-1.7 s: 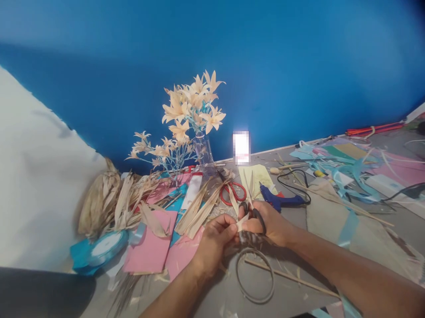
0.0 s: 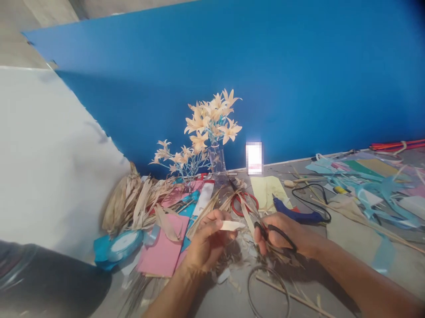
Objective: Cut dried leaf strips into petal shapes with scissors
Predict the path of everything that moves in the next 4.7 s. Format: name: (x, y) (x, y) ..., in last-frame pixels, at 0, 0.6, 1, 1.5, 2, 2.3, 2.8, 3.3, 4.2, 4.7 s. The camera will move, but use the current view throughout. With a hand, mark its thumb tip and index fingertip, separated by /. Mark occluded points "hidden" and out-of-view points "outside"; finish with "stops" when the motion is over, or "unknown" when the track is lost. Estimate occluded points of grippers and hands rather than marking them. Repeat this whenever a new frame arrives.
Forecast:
black-handled scissors: hidden (262, 242) (264, 244) (264, 246) (265, 250) (265, 249) (266, 245) (262, 243) (254, 239) (250, 241)
small dried leaf petal piece: (232, 226) (228, 226) (232, 229) (231, 229) (230, 233) (230, 233) (232, 230) (227, 207) (233, 212) (234, 218)
left hand: (224, 220)/(221, 227) (222, 223)/(218, 225) (226, 225)/(221, 228) (225, 225)/(220, 226) (224, 228)/(219, 230) (224, 227)/(219, 229) (226, 225)/(220, 228) (229, 216)/(222, 219) (236, 222)/(230, 224) (242, 227)/(236, 230)

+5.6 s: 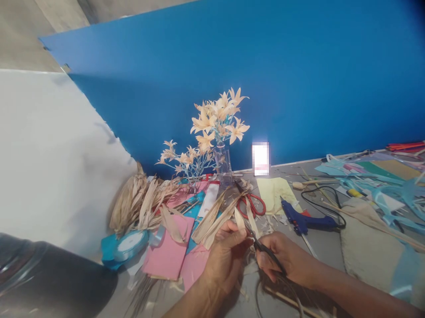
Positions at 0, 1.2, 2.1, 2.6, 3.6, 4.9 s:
black-handled scissors: (259, 245) (259, 251) (267, 231) (271, 229) (272, 243) (272, 249)
small dried leaf petal piece: (240, 223) (233, 222) (246, 234) (256, 237) (244, 231) (234, 230)
left hand: (247, 231)/(239, 236) (235, 222)/(232, 228) (242, 226)/(237, 233) (255, 235)/(253, 242) (244, 228)/(241, 231) (234, 216)/(242, 231)
right hand: (255, 263)/(274, 280) (252, 269)/(278, 278) (253, 246)/(261, 245) (257, 244)/(261, 239) (271, 267)/(285, 263) (273, 274)/(293, 262)

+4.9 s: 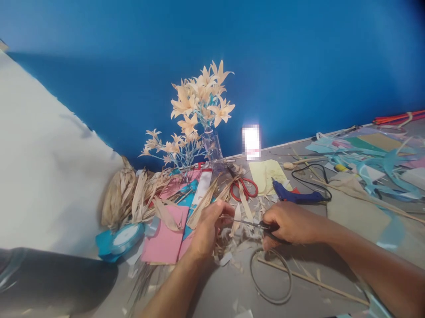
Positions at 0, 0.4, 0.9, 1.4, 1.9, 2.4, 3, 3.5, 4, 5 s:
black-handled scissors: (263, 228) (262, 231) (261, 210) (268, 208) (268, 213) (268, 205) (265, 208) (252, 226) (253, 231) (252, 230)
small dried leaf petal piece: (226, 215) (232, 220) (245, 218) (252, 222) (255, 230) (248, 215) (251, 222) (228, 210) (230, 214) (229, 210)
left hand: (225, 202)/(234, 215) (235, 211)/(230, 217) (249, 220)/(241, 221) (246, 221)/(248, 227) (251, 230)/(253, 235) (246, 217)/(241, 225) (254, 223)/(249, 227) (234, 214)/(230, 219) (235, 219)/(229, 220) (235, 214)/(229, 219)
right hand: (264, 250)/(282, 237) (267, 248)/(283, 242) (251, 223)/(249, 214) (253, 226)/(258, 221) (257, 235)/(262, 229) (255, 220)/(260, 218) (250, 222)/(255, 217) (246, 243)/(261, 253) (249, 249)/(269, 261) (245, 247)/(263, 253)

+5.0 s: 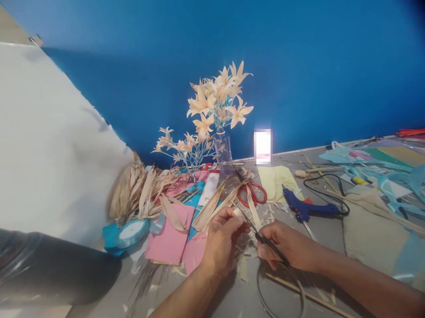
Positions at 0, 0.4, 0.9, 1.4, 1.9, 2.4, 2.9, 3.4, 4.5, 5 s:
black-handled scissors: (262, 238) (263, 234) (262, 236) (261, 235) (261, 235) (263, 236) (263, 240) (262, 239) (262, 237) (267, 221)
small dried leaf petal piece: (238, 214) (237, 215) (239, 214) (240, 213) (240, 213) (238, 214) (233, 217) (231, 213) (237, 212) (245, 219)
left hand: (245, 218)/(238, 223) (244, 218)/(236, 221) (244, 216)/(238, 222) (245, 215)/(237, 221) (245, 216)/(237, 222) (238, 216)/(232, 218) (239, 217)/(230, 209) (236, 213)/(226, 208) (238, 210)/(228, 210) (245, 217)/(235, 212)
right hand: (254, 255)/(272, 264) (257, 247)/(278, 266) (257, 251)/(275, 268) (258, 248)/(276, 268) (255, 247)/(278, 268) (260, 252)/(280, 270) (262, 261)/(281, 274) (262, 260)/(279, 270) (259, 254)/(280, 272) (255, 242)/(263, 240)

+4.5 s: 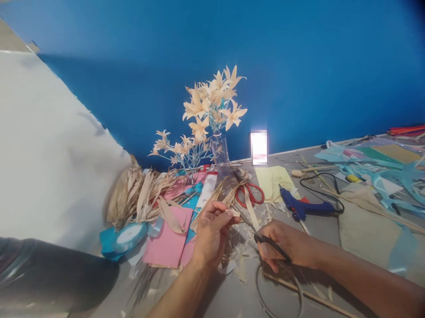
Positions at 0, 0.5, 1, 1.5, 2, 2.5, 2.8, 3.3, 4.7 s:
black-handled scissors: (260, 237) (264, 221) (272, 217) (275, 217) (263, 233) (261, 238) (261, 237) (271, 220) (274, 218)
small dried leaf petal piece: (234, 213) (242, 220) (254, 229) (254, 227) (239, 216) (236, 218) (237, 216) (253, 227) (258, 235)
left hand: (235, 211)/(226, 211) (242, 218)/(233, 213) (246, 217)/(248, 224) (248, 222)/(250, 229) (245, 220)/(239, 225) (241, 220)/(237, 225) (243, 220)/(236, 224) (254, 229)/(250, 231) (258, 231)/(260, 241)
right hand: (256, 253)/(277, 271) (252, 242)/(261, 240) (257, 235)/(261, 228) (256, 235)/(264, 229) (256, 248)/(267, 257) (256, 259)/(275, 270) (253, 253)/(272, 262) (259, 234)/(261, 228) (262, 242)/(268, 234)

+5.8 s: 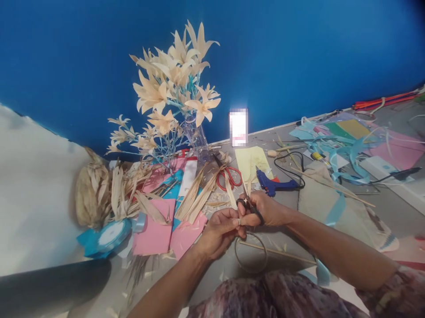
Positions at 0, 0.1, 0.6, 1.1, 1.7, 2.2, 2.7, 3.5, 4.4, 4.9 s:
black-handled scissors: (248, 205) (248, 205) (250, 201) (266, 175) (261, 179) (250, 199) (251, 196) (264, 178) (246, 195) (273, 176)
small dried leaf petal piece: (238, 222) (237, 222) (235, 212) (227, 160) (244, 187) (239, 211) (241, 208) hidden hidden hidden
long narrow dried leaf strip: (230, 192) (230, 192) (230, 192) (230, 192) (230, 192) (230, 192) (230, 192) (230, 192) (239, 227) (259, 210)
fanned bunch of dried husk strips: (197, 198) (197, 198) (197, 198) (197, 198) (197, 198) (197, 198) (197, 198) (197, 198) (208, 204) (201, 178)
left hand: (238, 221)/(237, 226) (237, 220)/(238, 226) (238, 214)/(234, 215) (230, 159)/(227, 161) (246, 187)/(238, 187) (243, 211)/(233, 216) (242, 208)/(237, 214) (239, 215)/(233, 215) (227, 230)/(228, 241) (192, 198)/(195, 200)
right hand: (239, 226)/(244, 217) (240, 226)/(244, 219) (240, 216)/(244, 212) (250, 181)/(254, 182) (245, 189)/(250, 187) (236, 211)/(243, 209) (238, 213)/(246, 210) (253, 185)/(254, 191) (235, 207)/(244, 207) (261, 185)/(263, 186)

